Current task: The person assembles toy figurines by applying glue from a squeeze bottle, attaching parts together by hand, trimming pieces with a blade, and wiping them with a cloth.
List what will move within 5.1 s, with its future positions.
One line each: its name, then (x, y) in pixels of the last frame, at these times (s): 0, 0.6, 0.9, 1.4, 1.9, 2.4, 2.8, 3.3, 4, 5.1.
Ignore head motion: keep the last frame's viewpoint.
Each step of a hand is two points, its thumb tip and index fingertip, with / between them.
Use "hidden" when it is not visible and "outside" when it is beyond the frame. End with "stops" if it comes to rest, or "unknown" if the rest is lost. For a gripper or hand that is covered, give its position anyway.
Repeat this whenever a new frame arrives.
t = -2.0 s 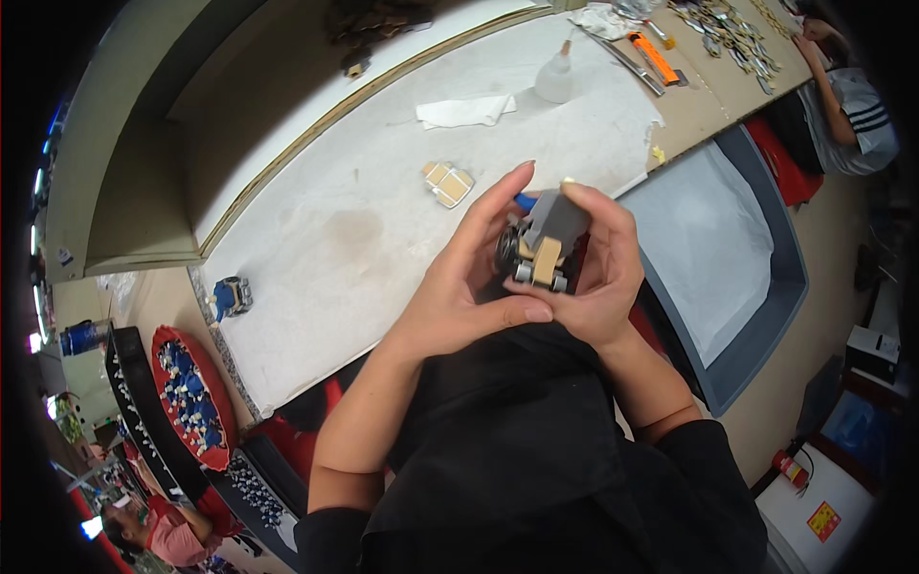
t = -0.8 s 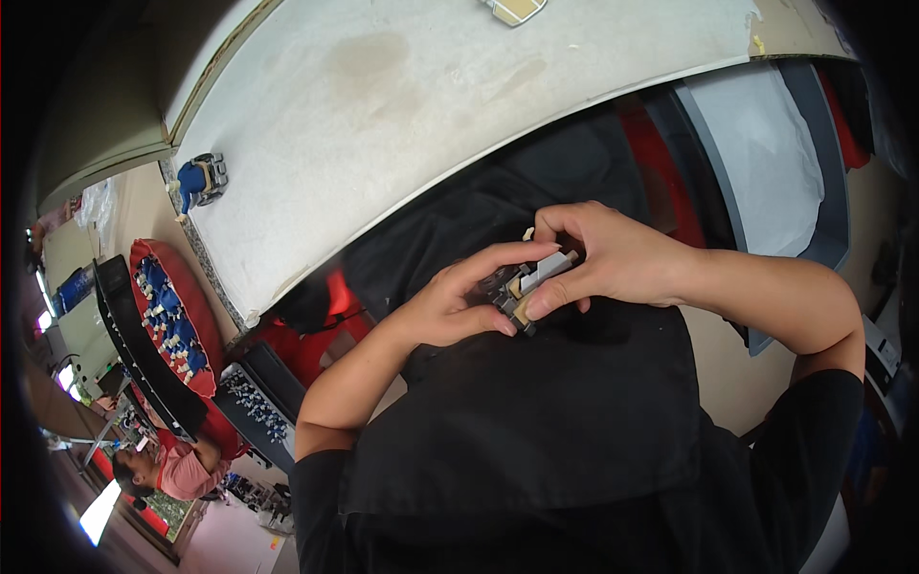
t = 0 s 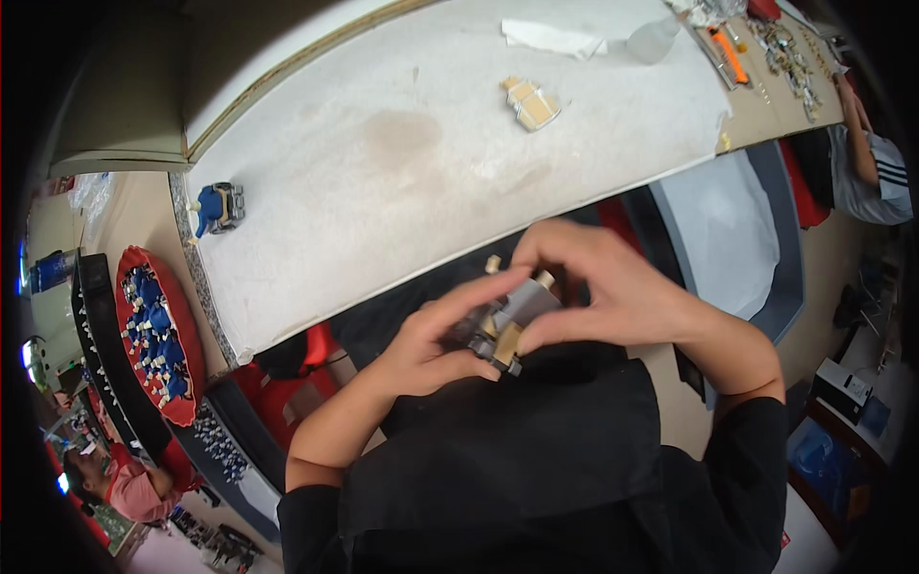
blue toy figurine in wheelchair: (510, 319) (444, 177) (437, 171) (415, 189) (403, 209) (420, 181) (403, 196) (410, 196) (417, 200) (359, 196)
white wiping cloth: (553, 39) (529, 76) (448, 206) (482, 203) (563, 69) (570, 66) stops
small metal blade: hidden hidden hidden hidden hidden hidden (743, 100) (500, 196) (444, 205) hidden
left hand: (498, 385)/(513, 276) (470, 225)/(412, 123) (471, 230)/(410, 130) (453, 232)/(372, 132) (442, 246)/(344, 171) (471, 216)/(379, 136) (447, 216)/(362, 160) (445, 213)/(375, 167) (450, 219)/(394, 166) (399, 210)/(327, 152)
right hand: (532, 332)/(529, 282) (566, 116)/(543, 75) (506, 233)/(462, 209) (525, 222)/(486, 201) (631, 110)/(632, 90) (756, 94)/(753, 78) (738, 112)/(741, 88) (506, 206)/(505, 176) (459, 219)/(464, 206) (727, 52)/(725, 37)

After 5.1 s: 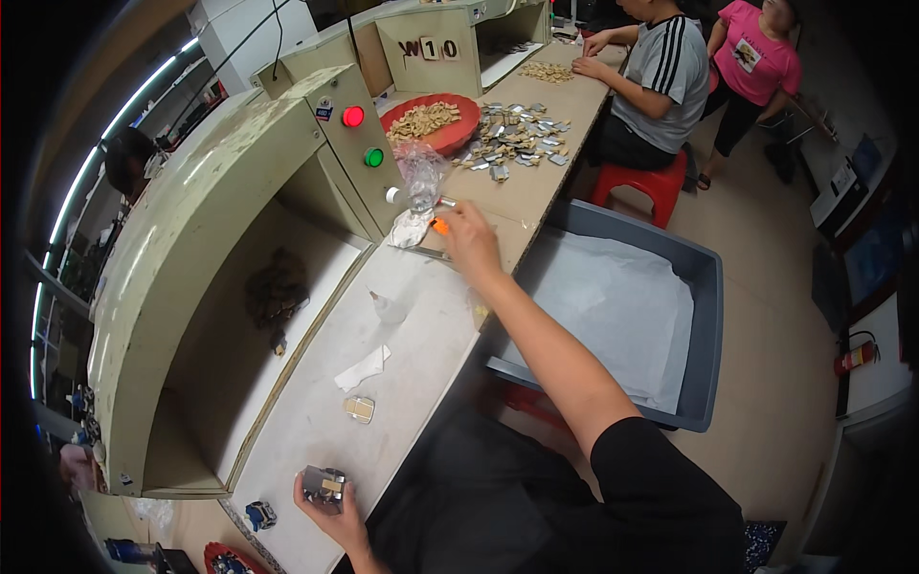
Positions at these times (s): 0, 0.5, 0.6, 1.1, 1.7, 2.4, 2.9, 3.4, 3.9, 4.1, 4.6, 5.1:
blue toy figurine in wheelchair: (323, 488) (327, 483) (332, 478) (328, 488) (331, 489) (342, 476) (346, 474) (357, 482) (373, 481) (472, 409) hidden hidden
left hand: (348, 486)/(295, 473) (351, 484)/(300, 468) (356, 483)/(304, 466) (351, 491)/(302, 474) (356, 492)/(304, 476) (371, 496)/(317, 449) (374, 495)/(326, 448) (383, 496)/(332, 460) (405, 504)/(355, 457) (406, 502)/(350, 454) (344, 488)/(317, 462) (301, 512)/(271, 499)
right hand: (447, 231)/(438, 222) (519, 213)/(519, 190) (654, 303)/(629, 227) outside outside (369, 487)/(313, 455) (372, 488)/(321, 451) (380, 491)/(334, 460) (398, 495)/(358, 458) (470, 435)/(482, 376) (507, 306)/(505, 290) (556, 318)/(555, 316)

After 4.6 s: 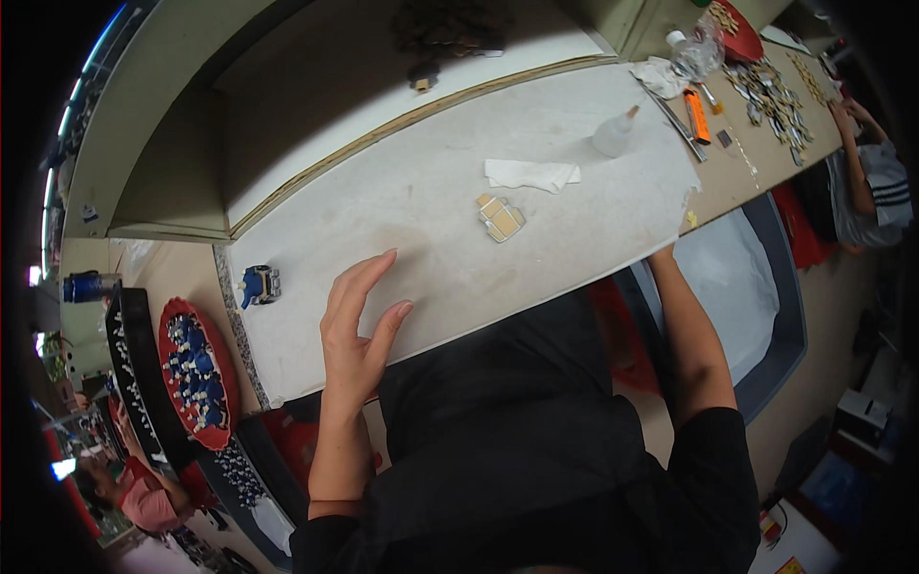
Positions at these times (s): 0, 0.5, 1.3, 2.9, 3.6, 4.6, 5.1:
blue toy figurine in wheelchair: (260, 286) (260, 286) (362, 266) hidden (363, 269) stops
translucent glue squeeze bottle: (613, 135) (613, 135) (631, 159) (429, 316) (428, 314) (426, 321) (423, 321)
left hand: (402, 306)/(390, 259) (319, 308)/(289, 279) (373, 288)/(337, 247) unknown
right hand: (646, 210)/(655, 195) (714, 277)/(712, 273) (612, 172)/(630, 136) (430, 331)/(432, 302) (432, 327)/(434, 298) (439, 332)/(434, 306) (440, 331)/(432, 305)

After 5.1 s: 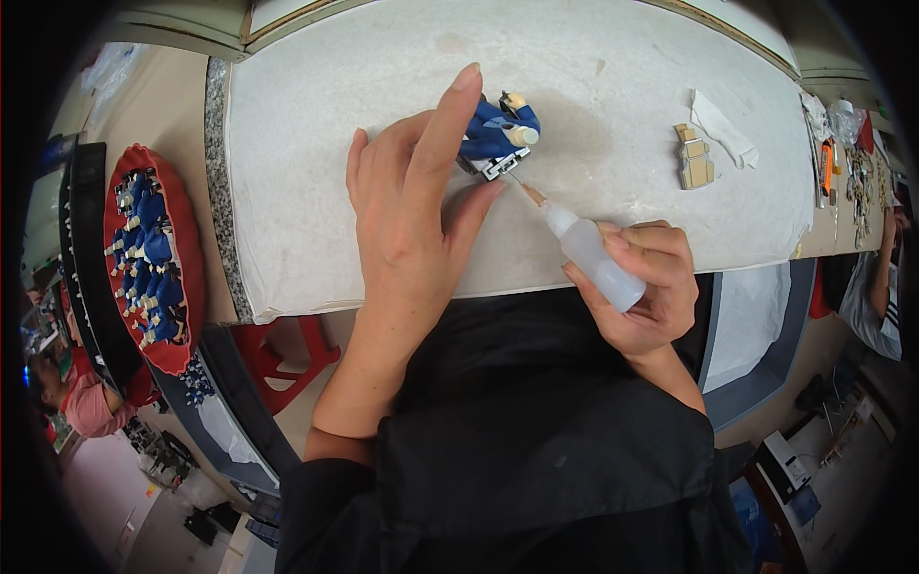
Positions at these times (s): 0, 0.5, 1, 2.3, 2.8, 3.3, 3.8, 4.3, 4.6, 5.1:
blue toy figurine in wheelchair: (497, 139) (494, 136) (494, 136) (496, 135) (501, 138) (527, 139) (538, 134) (538, 136) (539, 138) (525, 141)
translucent glue squeeze bottle: (595, 258) (596, 255) (594, 258) (619, 259) (799, 146) stops
tan and grey toy panel: (695, 156) (695, 156) (695, 156) (695, 156) (695, 156) (695, 156) (703, 161) (577, 173) (567, 176) (630, 176)
left hand: (482, 186)/(464, 86) (490, 189)/(465, 81) (491, 187)/(466, 82) (493, 186)/(465, 79) (484, 180)/(470, 73) (514, 190)/(494, 71) (519, 182)/(529, 87) (522, 176)/(538, 90) (519, 181)/(530, 88) (529, 200)/(522, 151)
right hand: (566, 264)/(607, 239) (568, 264)/(611, 239) (566, 265)/(608, 240) (594, 268)/(644, 244) (791, 146)/(813, 134) (679, 172)/(713, 140) (709, 170)/(703, 139) (597, 177)/(585, 162) (587, 181)/(575, 166) (636, 188)/(635, 140)

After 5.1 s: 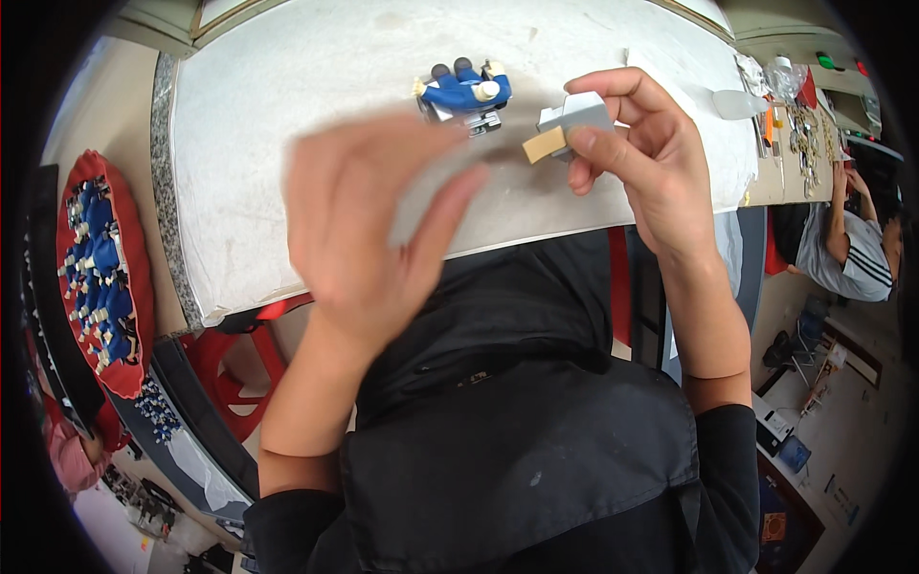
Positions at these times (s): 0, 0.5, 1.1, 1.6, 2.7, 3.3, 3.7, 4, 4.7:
blue toy figurine in wheelchair: (462, 96) (462, 96) (462, 96) (462, 96) (461, 102) (457, 106) (460, 101) (458, 103) (485, 103)
tan and grey toy panel: (569, 126) (593, 196) (603, 144) (659, 41) stops
tan and grey toy panel: hidden hidden outside outside (506, 123) (488, 126) (485, 123) (480, 124) (501, 132)
left hand: (470, 154)/(460, 95) (527, 212)/(523, 211) (517, 199)/(516, 205) (414, 220)/(404, 247) (463, 140)/(454, 39) (458, 146)/(454, 36) (468, 142)/(450, 40) (467, 129)/(451, 83) (498, 141)/(482, 79)
right hand: (576, 135)/(571, 92) (596, 206)/(614, 172) (620, 139)/(623, 110) outside (533, 124)/(521, 112) (528, 125)/(503, 110) (520, 123)/(497, 108) (518, 125)/(498, 110) (520, 159)/(515, 92)

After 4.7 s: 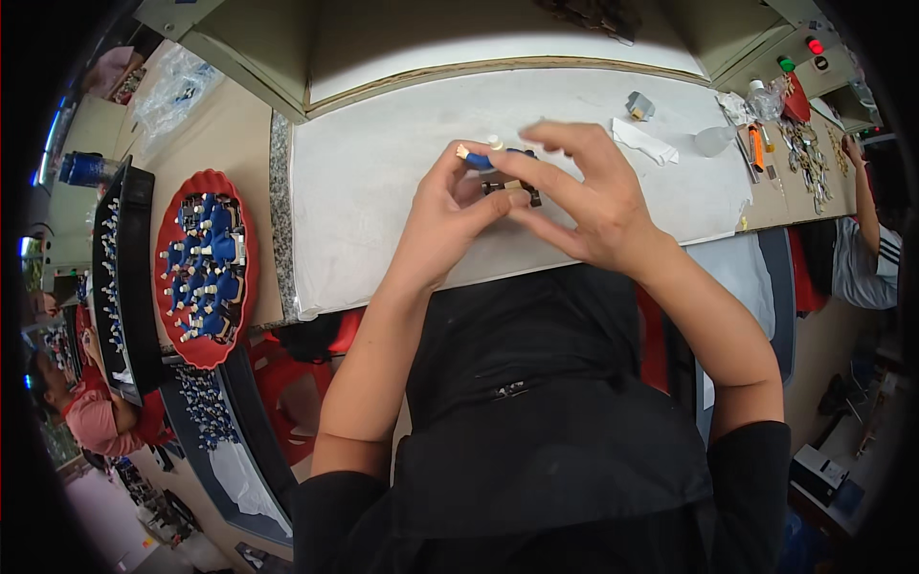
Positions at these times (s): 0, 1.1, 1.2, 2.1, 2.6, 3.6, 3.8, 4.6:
blue toy figurine in wheelchair: (497, 169) (560, 215) (561, 215) (591, 252) (591, 292) (574, 349) (572, 344) (568, 216)
white wiping cloth: (645, 141) (645, 141) (645, 141) (645, 141) (645, 141) hidden hidden (621, 136)
tan and grey toy panel: (517, 189) (547, 206) (547, 206) (600, 252) (603, 294) (584, 349) (583, 343) (570, 214)
left hand: (516, 196)/(504, 157) (554, 207)/(559, 185) (555, 208)/(559, 187) (578, 294)/(549, 191) (574, 336)/(582, 232) (557, 382)/(579, 307) (558, 370)/(580, 308) (559, 250)/(534, 170)
right hand: (528, 205)/(513, 162) (542, 243)/(550, 178) (542, 243)/(550, 179) (571, 295)/(626, 214) (601, 313)/(594, 271) (567, 363)/(591, 352) (566, 358)/(588, 348) (643, 159)/(633, 135)

